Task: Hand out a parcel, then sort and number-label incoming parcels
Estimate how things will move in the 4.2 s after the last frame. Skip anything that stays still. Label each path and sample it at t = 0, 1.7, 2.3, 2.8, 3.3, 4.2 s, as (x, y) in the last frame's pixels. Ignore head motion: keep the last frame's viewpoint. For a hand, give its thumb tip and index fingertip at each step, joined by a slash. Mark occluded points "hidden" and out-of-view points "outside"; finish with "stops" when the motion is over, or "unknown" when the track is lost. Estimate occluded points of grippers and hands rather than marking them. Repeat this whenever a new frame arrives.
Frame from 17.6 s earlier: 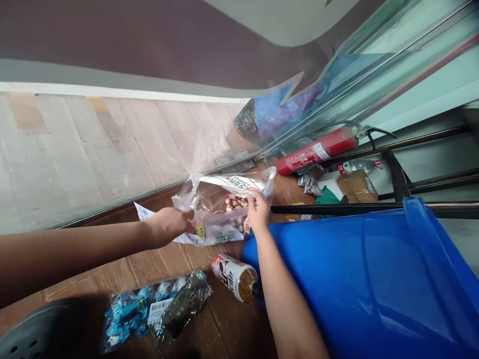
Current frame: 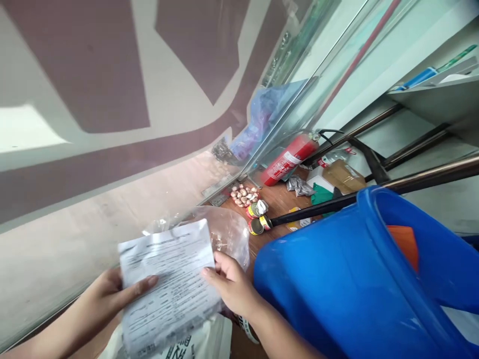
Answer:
translucent plastic bag: (221, 234) (202, 262) (203, 277) (197, 273) (185, 276) (183, 281)
bottle of tea: (245, 325) (245, 325) (253, 324) (251, 344) (190, 260) (192, 280)
white printed snack pouch: (191, 341) (191, 341) (191, 341) (191, 341) (191, 341) outside
left hand: (152, 277)/(159, 286) (145, 267)/(162, 247) (145, 294)/(167, 266) (134, 330)/(166, 273) (118, 347)/(147, 263) (101, 356)/(137, 271)
right hand: (199, 270)/(194, 265) outside (260, 313)/(260, 305) (280, 279)/(279, 275) (211, 252)/(212, 248) (208, 349)/(202, 321)

